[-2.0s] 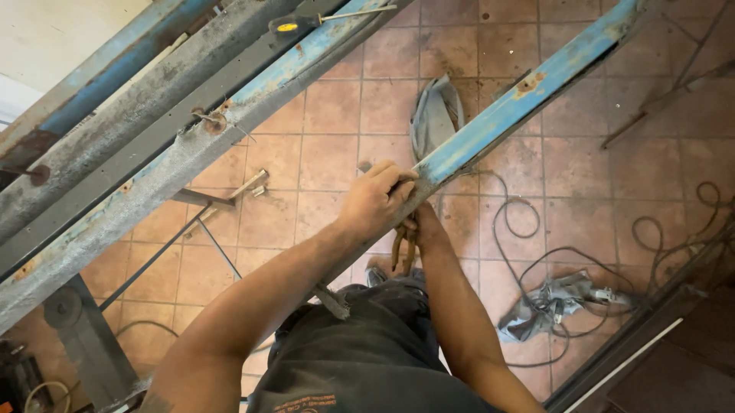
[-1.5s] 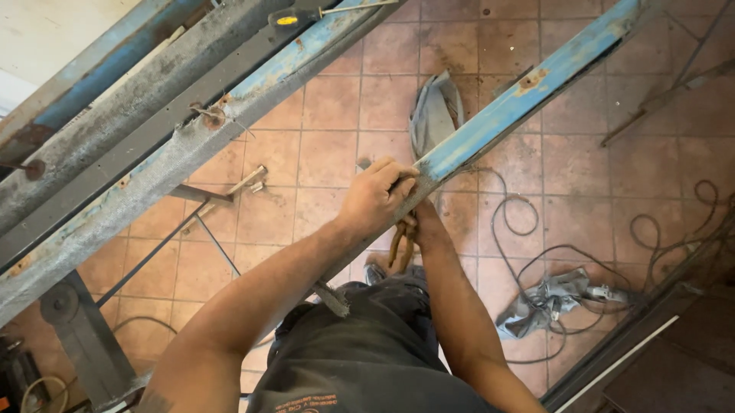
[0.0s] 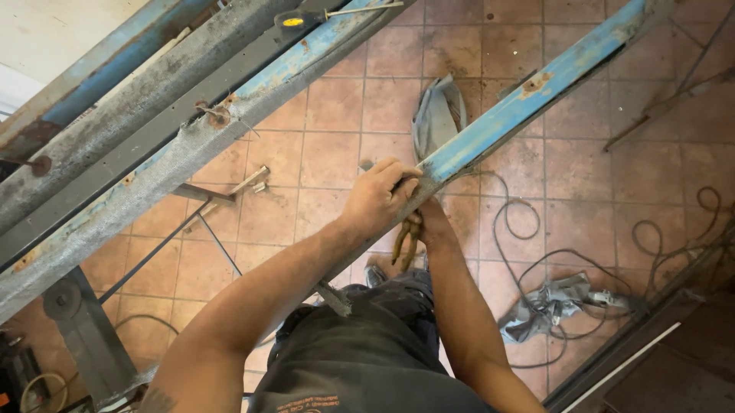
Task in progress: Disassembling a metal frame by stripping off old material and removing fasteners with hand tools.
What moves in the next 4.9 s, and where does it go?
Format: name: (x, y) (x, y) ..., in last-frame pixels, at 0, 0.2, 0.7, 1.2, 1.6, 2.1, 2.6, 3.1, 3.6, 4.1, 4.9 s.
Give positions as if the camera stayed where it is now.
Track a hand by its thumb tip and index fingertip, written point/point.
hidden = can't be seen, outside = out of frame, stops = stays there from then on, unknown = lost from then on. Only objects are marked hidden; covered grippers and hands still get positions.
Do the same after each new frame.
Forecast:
yellow-handled pliers: (408, 235) (408, 237) (410, 236) (406, 235) (406, 237) (407, 240) (415, 234) (415, 216) (437, 243) (477, 239) (500, 225)
long rusty bolt with washer: hidden hidden hidden hidden hidden hidden hidden (407, 184) (410, 187) (417, 180) (419, 169)
left hand: (417, 180)/(420, 174) (418, 180)/(420, 174) (418, 179)/(419, 173) (418, 180)/(419, 175) (418, 179)/(419, 172) (420, 182)/(420, 172) (423, 182)/(422, 177) (426, 179)/(424, 175) (428, 195)/(420, 168) (427, 191)/(419, 163) (415, 158)/(394, 154)
right hand: (405, 190)/(400, 194) (404, 189)/(399, 193) (409, 185)/(404, 189) (406, 186)/(400, 190) (404, 187)/(399, 191) (408, 193)/(403, 196) (417, 191)/(412, 195) (410, 210)/(409, 211) (414, 201)/(410, 207) (440, 229)/(432, 226) (464, 195)/(459, 181)

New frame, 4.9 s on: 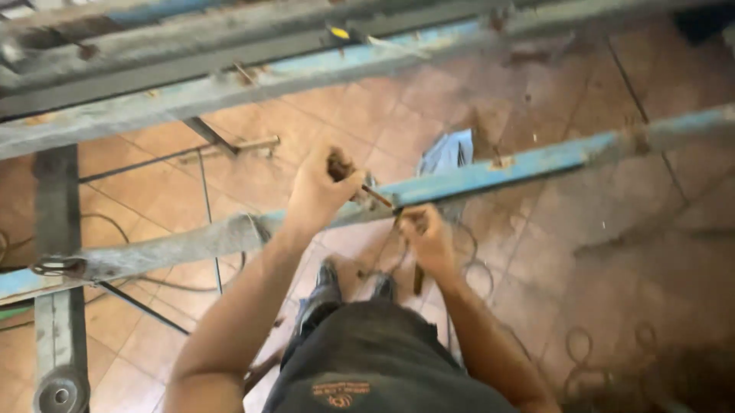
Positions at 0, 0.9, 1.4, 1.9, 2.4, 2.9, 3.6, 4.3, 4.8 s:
yellow-handled pliers: (418, 262) (375, 221) (348, 260) (321, 282) (320, 281) (321, 274) (322, 273) (324, 263) (322, 263)
long rusty bolt with washer: (363, 186) (322, 203) (327, 201) (296, 286) (300, 290) (275, 224) stops
left hand: (362, 176)/(349, 167) (306, 203)/(299, 198) (300, 190)/(305, 191) (318, 231)/(325, 232) (318, 231)/(318, 233) (245, 173)/(246, 174) (233, 177)/(236, 178) (236, 172)/(239, 172) (235, 171)/(238, 171)
right hand: (401, 226)/(403, 214) (362, 201)/(365, 177) (359, 213)/(350, 199) (307, 234)/(306, 194) (315, 241)/(320, 227) (307, 256)/(308, 246) (312, 247)/(312, 241) (313, 242)/(316, 233) (308, 242)/(313, 234)

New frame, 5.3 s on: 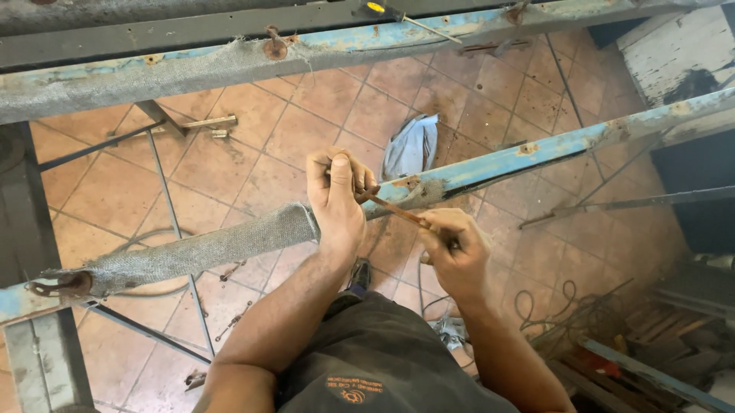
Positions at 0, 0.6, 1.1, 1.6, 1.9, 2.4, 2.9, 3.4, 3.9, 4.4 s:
yellow-handled pliers: (442, 249) (444, 243) (443, 242) (436, 255) (432, 262) (466, 234) (455, 268) (488, 240) hidden hidden
long rusty bolt with washer: (388, 205) (388, 207) (388, 206) (394, 209) (388, 202) (430, 219) (435, 244) (438, 229) stops
left hand: (339, 154)/(342, 155) (339, 156)/(343, 155) (344, 156)/(350, 154) (349, 159)/(355, 159) (345, 151)/(353, 155) (430, 236)/(436, 215) (438, 245)/(440, 245) (439, 233)/(435, 226) (432, 228)/(432, 226) (432, 228)/(431, 228)
right hand: (418, 229)/(426, 221) (420, 225)/(423, 216) (422, 230)/(422, 221) (420, 227)/(421, 228) (422, 222)/(417, 230) (445, 222)/(443, 218) (472, 222)/(453, 228) (454, 238)/(455, 219) (454, 232)/(457, 224) (451, 238)/(459, 237)

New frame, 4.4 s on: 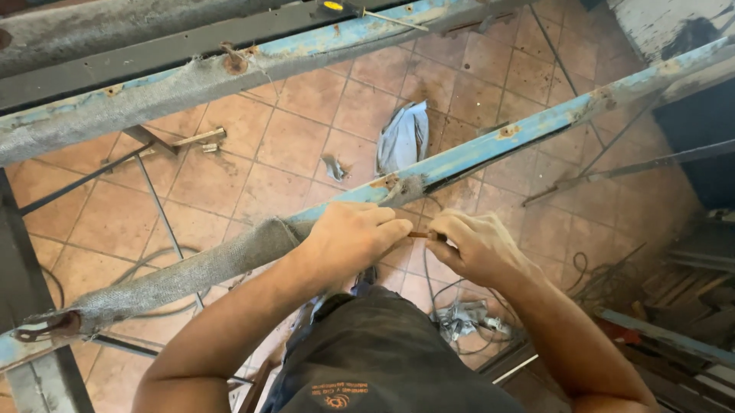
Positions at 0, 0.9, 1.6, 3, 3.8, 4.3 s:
yellow-handled pliers: hidden hidden hidden outside (193, 355) (131, 332)
long rusty bolt with washer: (416, 234) (411, 250) (462, 295) hidden hidden hidden
rusty hook fastener with washer: (53, 327) (53, 327) (53, 327) (53, 327) (57, 327) outside
left hand: (402, 234)/(402, 233) (411, 253)/(411, 248) (460, 295)/(449, 291) (451, 401)/(440, 372) (101, 324)/(64, 341) outside
right hand: (426, 240)/(435, 237) (420, 262)/(424, 254) (455, 319)/(461, 295) (470, 356)/(459, 366) (186, 372)/(184, 370) (145, 365)/(146, 324)

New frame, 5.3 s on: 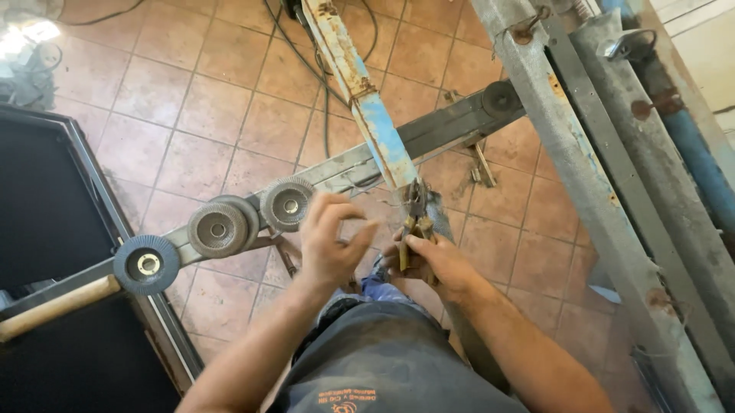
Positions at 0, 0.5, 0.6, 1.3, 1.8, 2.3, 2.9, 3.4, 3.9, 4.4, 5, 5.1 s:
yellow-handled pliers: (413, 225) (422, 239) (423, 241) (450, 262) (460, 237) (460, 225) (482, 268) (475, 204) (458, 199) (461, 200) (465, 269) (444, 261)
rusty hook fastener with washer: (411, 193) (411, 193) (411, 193) (411, 193) (426, 190) (421, 194) (421, 192) (424, 188) (427, 185) (425, 194) stops
left hand: (384, 223)/(374, 210) (431, 221)/(428, 245) (430, 214)/(434, 239) (401, 199)/(408, 189) (420, 193)/(422, 188) (426, 188)/(423, 181) (429, 212)/(434, 174) (425, 195)/(428, 187) (431, 183)/(421, 187) (436, 224)/(444, 201) (421, 244)/(427, 235) (435, 274)/(446, 264)
right hand: (405, 239)/(396, 239) (423, 232)/(397, 259) (419, 230)/(398, 262) (438, 286)/(425, 279) (461, 261)/(465, 250) (467, 251)/(478, 223) (478, 293)/(473, 285) (480, 230)/(474, 195) (465, 218)/(467, 200) (467, 218)/(466, 194) (450, 276)/(450, 264) (445, 275)/(443, 258)

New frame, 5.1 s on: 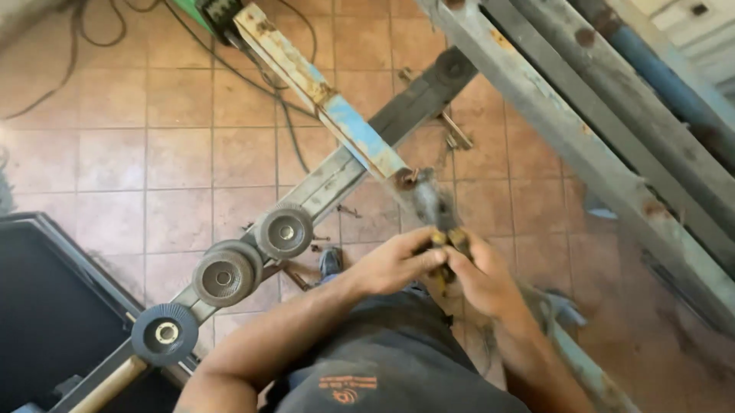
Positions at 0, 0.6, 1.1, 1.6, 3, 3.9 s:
yellow-handled pliers: (446, 237) (562, 278) (696, 320) (610, 313) (543, 229) (442, 227)
black and yellow screwdriver: outside outside outside outside (549, 225) (441, 183)
rusty blue metal bar with gray fabric strip: (595, 379) (595, 379) (595, 379) (595, 379) (674, 370) (674, 349)
left hand: (441, 253)/(447, 239) (577, 271)/(580, 275) (719, 308)/(710, 322) (621, 315)/(614, 310) (533, 240)/(531, 227) (459, 202)/(457, 195)
right hand: (450, 250)/(443, 234) (638, 321)/(634, 313) outside outside (601, 332)/(644, 330) (437, 241)/(428, 239)

